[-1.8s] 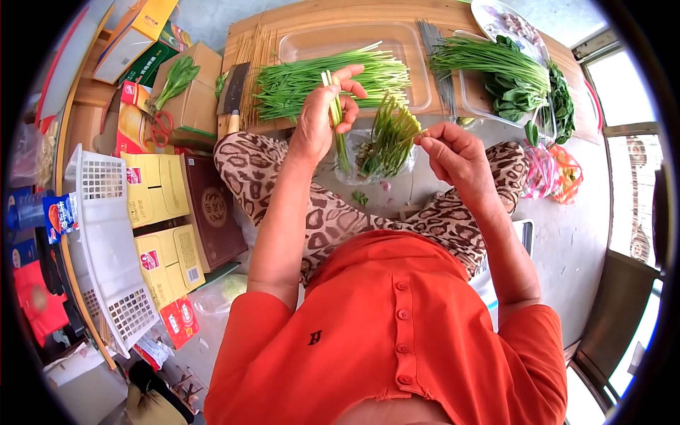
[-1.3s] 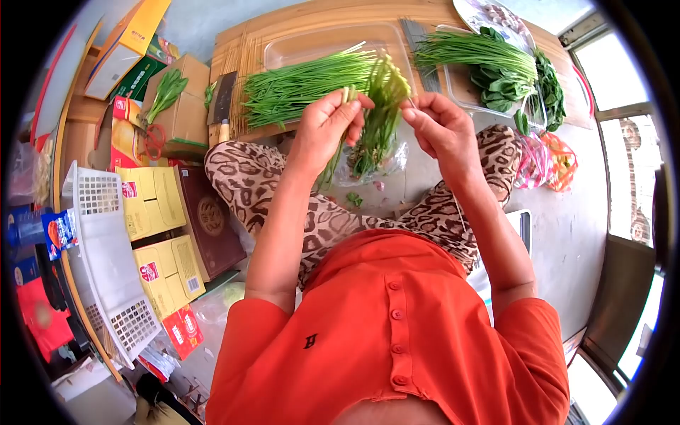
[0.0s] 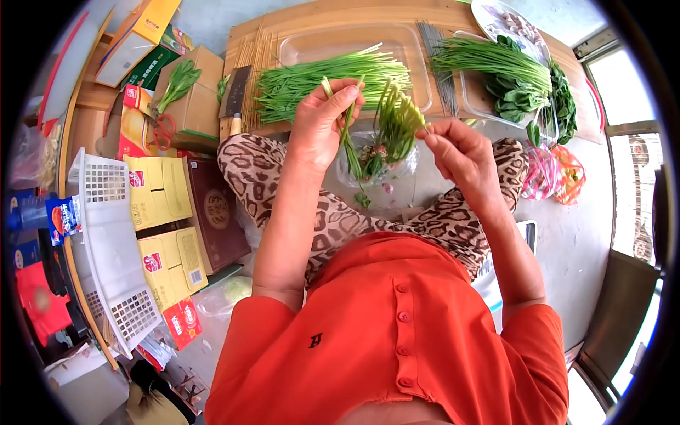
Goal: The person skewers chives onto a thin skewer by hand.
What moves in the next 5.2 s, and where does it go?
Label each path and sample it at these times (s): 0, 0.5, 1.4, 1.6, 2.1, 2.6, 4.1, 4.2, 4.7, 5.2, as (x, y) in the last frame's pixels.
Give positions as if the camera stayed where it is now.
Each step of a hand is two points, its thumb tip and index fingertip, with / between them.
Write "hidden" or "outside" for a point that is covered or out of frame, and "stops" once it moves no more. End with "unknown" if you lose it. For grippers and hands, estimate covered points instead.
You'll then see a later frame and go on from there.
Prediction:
thin skewer threaded with chives: (399, 117) (388, 128) (388, 131) (388, 132) (385, 134) (389, 139) (388, 95) (388, 97) (400, 92) (406, 125)
small bunch of chive stalks: (344, 125) (345, 123) (347, 120) (345, 120) (340, 122) (340, 126) (386, 140) (389, 141) (374, 155) (340, 136)
right hand: (429, 137)/(422, 141) (420, 147)/(413, 148) (419, 149)/(412, 150) (418, 150)/(412, 151) (419, 154)/(412, 154) (423, 158)/(417, 158) (413, 125)/(409, 120) (412, 126)/(409, 122) (420, 118)/(418, 119) (435, 146)/(427, 149)

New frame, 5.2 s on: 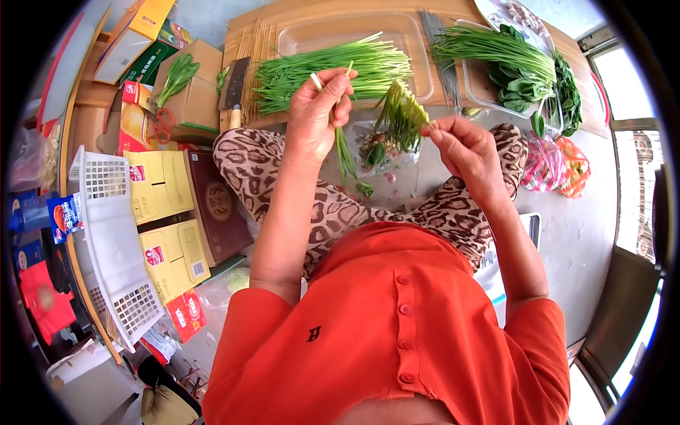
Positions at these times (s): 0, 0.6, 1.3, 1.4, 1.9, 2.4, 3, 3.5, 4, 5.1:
thin skewer threaded with chives: (404, 113) (388, 119) (383, 123) (383, 123) (383, 122) (385, 126) (395, 115) (393, 117) hidden (376, 116)
small bunch of chive stalks: (337, 125) (342, 119) (343, 126) (343, 126) (340, 125) (336, 128) (332, 104) (324, 110) (326, 109) (330, 110)
left hand: (341, 78)/(349, 73) (342, 71)/(354, 70) (345, 76)/(356, 75) (344, 77)/(355, 76) (342, 79)/(353, 76) (346, 84)/(356, 86) (321, 60)/(349, 61) (311, 56)/(345, 58) (328, 68)/(339, 61) (334, 69)/(345, 64)
right hand: (435, 134)/(426, 137) (422, 137)/(415, 140) (418, 138)/(412, 141) (417, 137)/(411, 140) (418, 139)/(410, 141) (420, 142)/(414, 144) (426, 130)/(419, 131) (431, 132)/(423, 133) unknown

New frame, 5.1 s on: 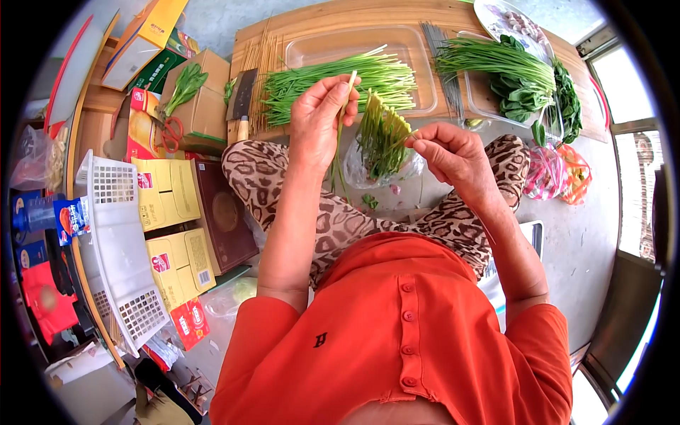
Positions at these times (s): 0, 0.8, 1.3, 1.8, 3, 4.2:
thin skewer threaded with chives: (384, 130) (384, 134) (382, 136) (374, 138) (414, 142) (378, 134)
small bunch of chive stalks: (340, 123) (336, 129) (331, 135) (324, 140) (380, 123) hidden
left hand: (344, 84)/(354, 79) (344, 89)/(353, 85) (342, 93)/(352, 90) (332, 91)/(345, 91) (365, 81)/(380, 69) (343, 86)/(343, 88)
right hand: (417, 143)/(411, 145) (419, 148)/(413, 151) (419, 150)/(413, 153) (419, 147)/(410, 152) (478, 133)/(459, 149) (409, 126)/(424, 119)

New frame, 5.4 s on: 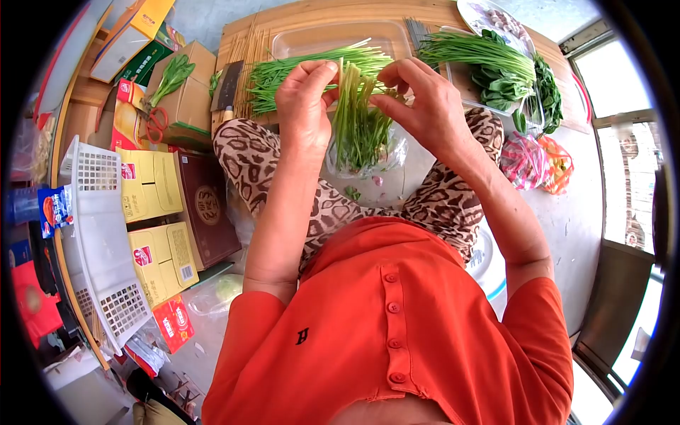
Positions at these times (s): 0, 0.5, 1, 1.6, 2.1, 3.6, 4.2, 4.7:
thin skewer threaded with chives: (361, 112) (367, 112) (369, 122) (372, 121) (363, 108) (386, 121) (388, 124) (435, 139)
left hand: (332, 66)/(330, 67) (334, 64)/(334, 64) (344, 70)/(344, 68) (353, 74)/(353, 71) (325, 65)/(325, 67) (397, 104)/(395, 98) (406, 110)/(407, 103) (359, 73)/(359, 70)
right hand: (382, 96)/(396, 87) (380, 93)/(393, 86) (371, 88)/(384, 80) (370, 86)/(379, 79) (400, 127)/(409, 108) (428, 111)/(420, 117) (431, 113)/(425, 120) (466, 151)/(461, 156)

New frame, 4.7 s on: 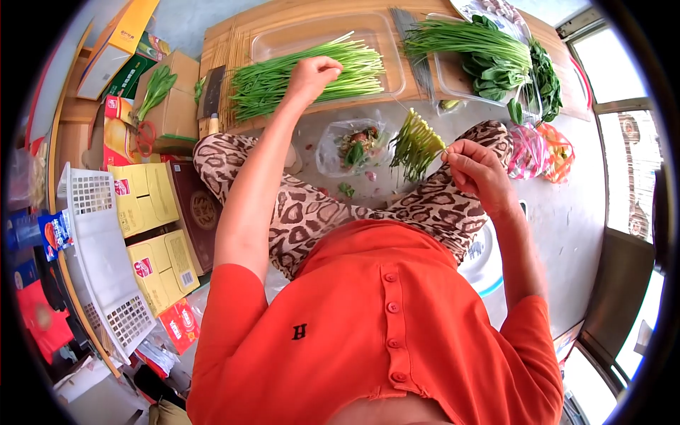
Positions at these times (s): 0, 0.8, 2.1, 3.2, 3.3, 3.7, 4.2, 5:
thin skewer threaded with chives: (418, 142) (429, 138) (361, 109) (345, 115) (345, 115) (346, 115) (347, 120) (347, 125)
small bunch of chive stalks: hidden hidden (301, 109) (295, 119) (296, 119) (294, 122) (281, 126) (282, 130)
left hand: (338, 72)/(339, 68) (356, 92)/(356, 85) (298, 64)/(305, 57) (290, 73)/(299, 70) (288, 73)/(299, 70) (287, 75)/(298, 72) (290, 78)/(296, 75) (297, 87)/(305, 85)
right hand: (452, 154)/(446, 159) (461, 156)/(454, 161) (409, 116)/(401, 123) (388, 123)/(383, 128) (388, 124)/(383, 129) (389, 124)/(383, 131) (390, 129)/(386, 135) (391, 131)/(386, 136)

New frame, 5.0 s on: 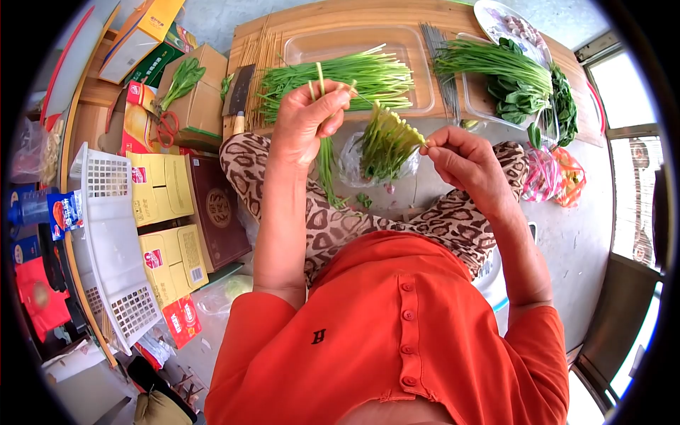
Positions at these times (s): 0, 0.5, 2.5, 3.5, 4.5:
small bunch of chive stalks: (325, 136) (331, 123) (335, 123) (342, 125) (344, 125)
left hand: (346, 95)/(352, 94) (337, 80)/(349, 77) (342, 84)/(349, 81) (357, 92)/(367, 91) (350, 76)/(362, 76)

